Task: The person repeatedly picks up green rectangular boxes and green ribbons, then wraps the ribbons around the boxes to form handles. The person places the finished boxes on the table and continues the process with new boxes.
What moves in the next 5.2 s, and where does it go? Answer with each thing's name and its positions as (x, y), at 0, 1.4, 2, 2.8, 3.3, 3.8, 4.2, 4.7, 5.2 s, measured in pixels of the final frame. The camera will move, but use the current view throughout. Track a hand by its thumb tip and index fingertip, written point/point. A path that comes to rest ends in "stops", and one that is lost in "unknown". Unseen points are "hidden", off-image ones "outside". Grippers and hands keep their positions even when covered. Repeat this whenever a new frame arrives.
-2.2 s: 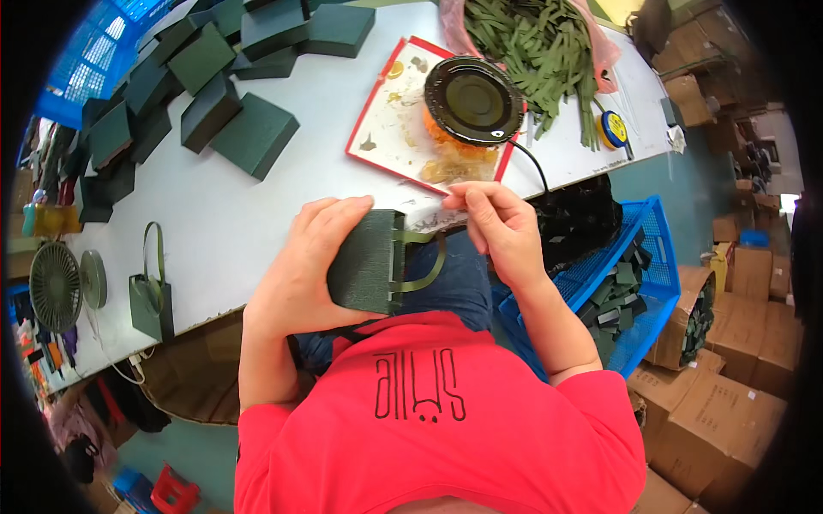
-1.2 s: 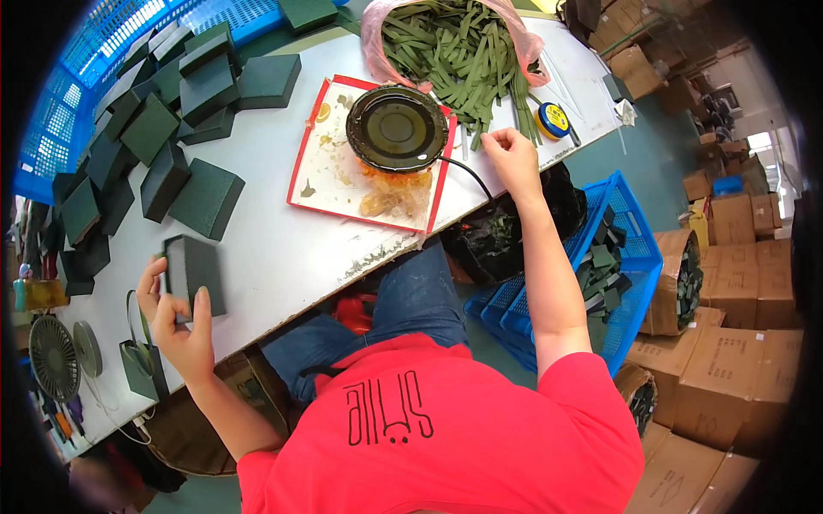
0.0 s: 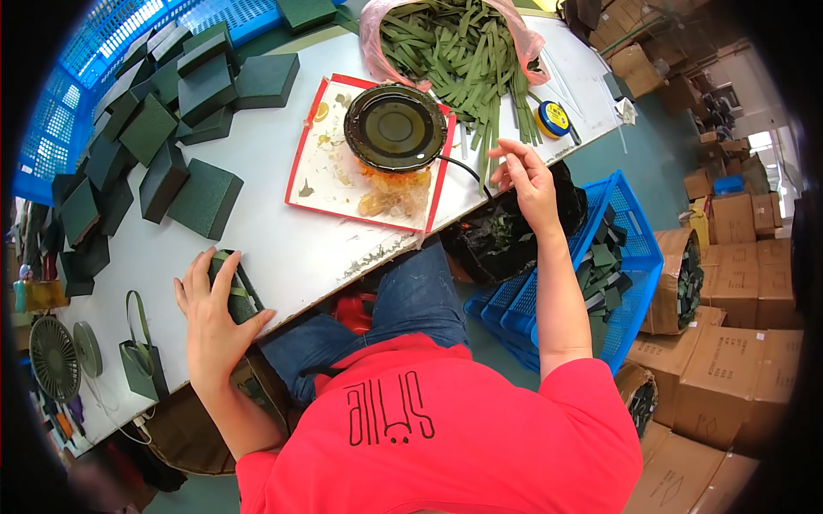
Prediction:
dark green box: (239, 288) (266, 279) (266, 281) (303, 297) (312, 304) (324, 314) (300, 296) stops
green ribbon: (495, 173) (446, 256) (443, 238) (351, 298) (347, 299) (343, 299) (339, 299) (366, 285) (369, 273)
left hand: (260, 317)/(234, 256) (291, 310)/(261, 242) (292, 311)/(259, 241) (336, 336)/(296, 240) (343, 342)/(309, 242) (349, 339)/(327, 257) (331, 326)/(294, 239) (328, 339)/(284, 253) unknown
right hand: (510, 157)/(500, 141) (439, 193)/(432, 196) (430, 164)/(429, 177) (355, 299)/(363, 306) (344, 318)/(361, 322) (340, 320)/(359, 330) (371, 307)/(371, 322) (427, 238)/(402, 234) (454, 199)/(438, 200)

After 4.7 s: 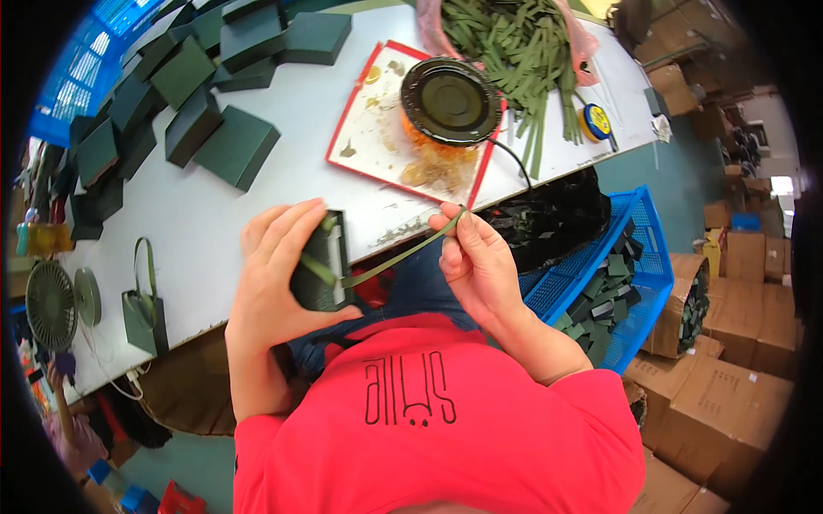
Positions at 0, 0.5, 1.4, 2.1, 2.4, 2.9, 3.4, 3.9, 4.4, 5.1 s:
dark green box: (321, 263) (326, 261) (334, 257) (348, 273) (349, 275) (356, 281) (359, 281) (324, 279) (137, 322) (139, 343)
green ribbon: (403, 254) (404, 244) (411, 237) (417, 305) (418, 306) (409, 299) (398, 298) (396, 273) (149, 269) (139, 271)
right hand: (468, 216)/(443, 208) (501, 182)/(485, 179) (480, 148)/(476, 164) (387, 241)/(392, 250) (380, 238)/(389, 249) (384, 243)/(391, 262) (389, 233)/(382, 241) (413, 236)/(398, 227) (549, 170)/(547, 173) (555, 174)/(556, 173)

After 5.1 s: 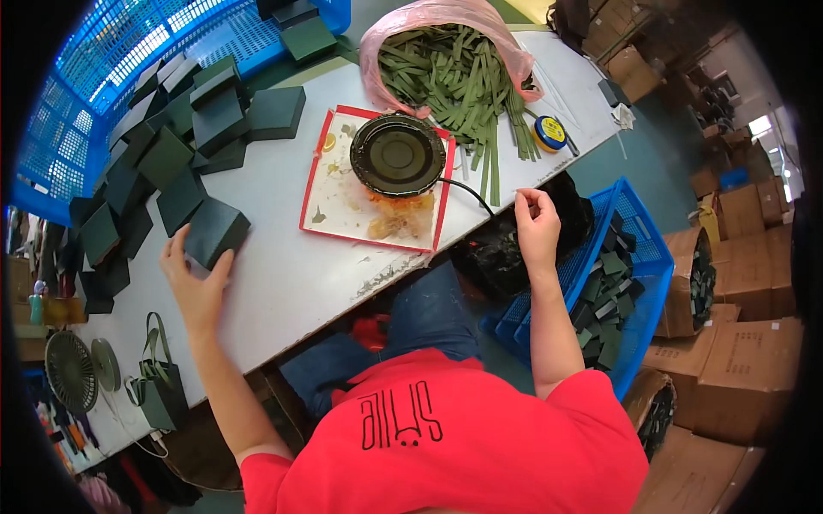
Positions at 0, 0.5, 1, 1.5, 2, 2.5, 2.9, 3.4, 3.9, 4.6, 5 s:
dark green box: (215, 233) (232, 275) (252, 247) (252, 251) (275, 250) (281, 261) (353, 367) (355, 351) (298, 285) stops
green ribbon: hidden hidden (513, 169) (525, 125) (485, 178) (437, 238) (400, 285) (424, 245) (449, 204) (441, 186) (430, 186)
left hand: (222, 258)/(186, 227) (258, 303)/(234, 242) (293, 273)/(243, 218) (293, 273)/(218, 222) (310, 274)/(255, 216) (317, 288)/(256, 221) (354, 412)/(371, 291) (367, 386)/(364, 284) (310, 311)/(284, 247) stops
right hand: (519, 195)/(520, 194) (503, 204)/(514, 218) (526, 183)/(527, 188) (552, 158)/(550, 168) (529, 208)/(520, 217) (420, 304)/(421, 302) (421, 284)/(420, 269) (413, 290)/(406, 283) (454, 207)/(446, 211) (440, 189)/(437, 198) (436, 186)/(438, 200)

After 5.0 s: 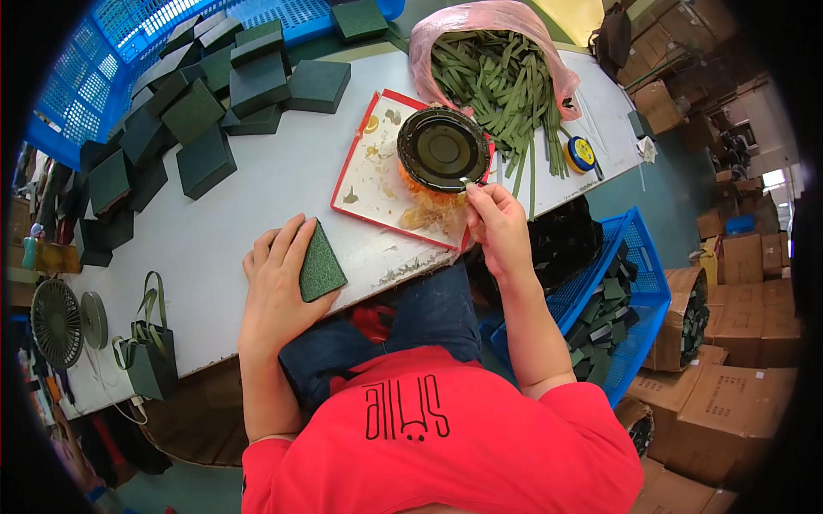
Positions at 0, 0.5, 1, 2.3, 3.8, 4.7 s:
dark green box: (320, 265) (332, 271) (345, 289) (347, 280) (348, 290) (347, 292)
green ribbon: (467, 185) (436, 251) (377, 310) (392, 294) (439, 268) (442, 279)
left hand: (326, 292)/(308, 224) (348, 314)/(323, 218) (359, 334)/(344, 223) (362, 319)/(335, 221) (359, 328)/(339, 240) (363, 331)/(344, 241)
right hand: (473, 186)/(472, 200) (445, 255)/(444, 262) (376, 311)/(394, 318) (399, 331)/(381, 321) (489, 188)/(479, 194) (482, 202)/(480, 207)

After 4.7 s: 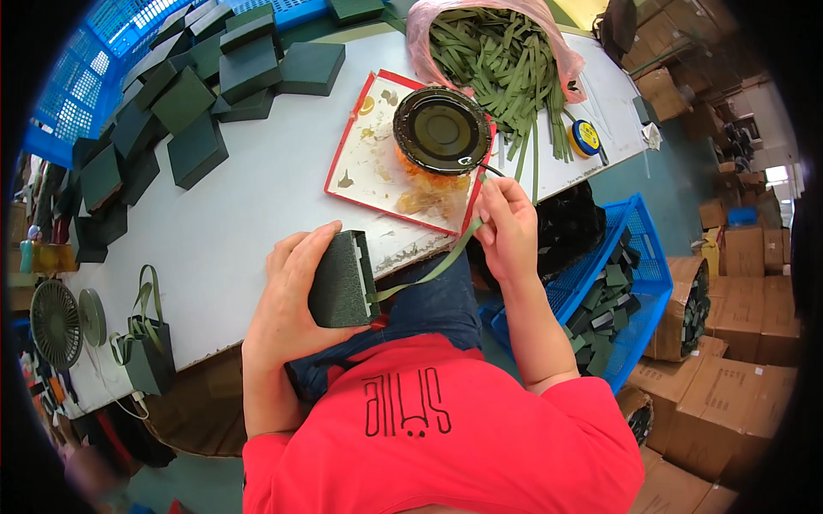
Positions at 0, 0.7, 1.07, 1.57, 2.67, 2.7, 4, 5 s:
dark green box: (342, 280) (356, 301) (365, 307) (340, 295) (238, 242) (227, 245) (282, 265) (334, 286)
green ribbon: (441, 266) (416, 322) (410, 320) (402, 290) (204, 218) (197, 217) (282, 260) (337, 281)
green ribbon: hidden hidden hidden hidden (546, 219) (543, 225) (469, 216) (371, 300)
left hand: (359, 320)/(338, 227) (371, 336)/(363, 239) (366, 336)/(383, 257) (349, 336)/(345, 241) (225, 266)/(207, 281) (228, 266)/(209, 283) (292, 296)/(274, 227) (346, 324)/(339, 222)
right hand: (483, 185)/(481, 190) (390, 271)/(401, 273) (390, 278)/(409, 288) (447, 231)/(440, 221) (537, 225)/(551, 240) (530, 225)/(541, 237) (478, 171)/(477, 180) (368, 304)/(385, 308)

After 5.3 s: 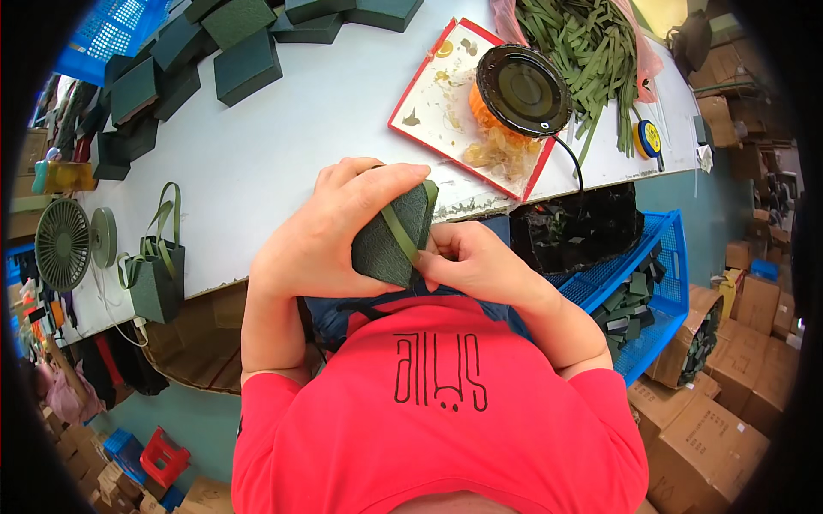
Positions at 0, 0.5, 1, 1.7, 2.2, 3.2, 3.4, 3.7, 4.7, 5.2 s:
dark green box: (390, 236) (378, 210) (365, 222) (377, 219) (405, 223) (405, 243) (404, 247) (403, 254) (402, 252) (296, 185)
green ribbon: (397, 231) (378, 209) (361, 223) (374, 222) (401, 225) (406, 241) (405, 243) (408, 248) (408, 248) (291, 183)
green ribbon: (419, 260) (426, 230) (465, 224) (493, 210) (499, 214) (478, 278) (482, 292) (472, 292) (438, 277) (372, 129)
left hand: (391, 270)/(422, 174) (380, 254)/(393, 147) (370, 271)/(374, 159) (381, 267)/(389, 163) (407, 267)/(422, 166) (399, 289)/(432, 177) (401, 292)/(434, 178) (396, 288)/(436, 190) (392, 287)/(431, 191) (314, 220)/(293, 146)
right hand: (411, 258)/(433, 274) (463, 241)/(447, 245) (537, 196)/(514, 179) (560, 151)/(539, 154) (546, 139)/(531, 154) (454, 216)/(453, 236) (445, 218)/(451, 241) (441, 227)/(456, 249) (439, 219)/(435, 233) (583, 166)/(584, 165)

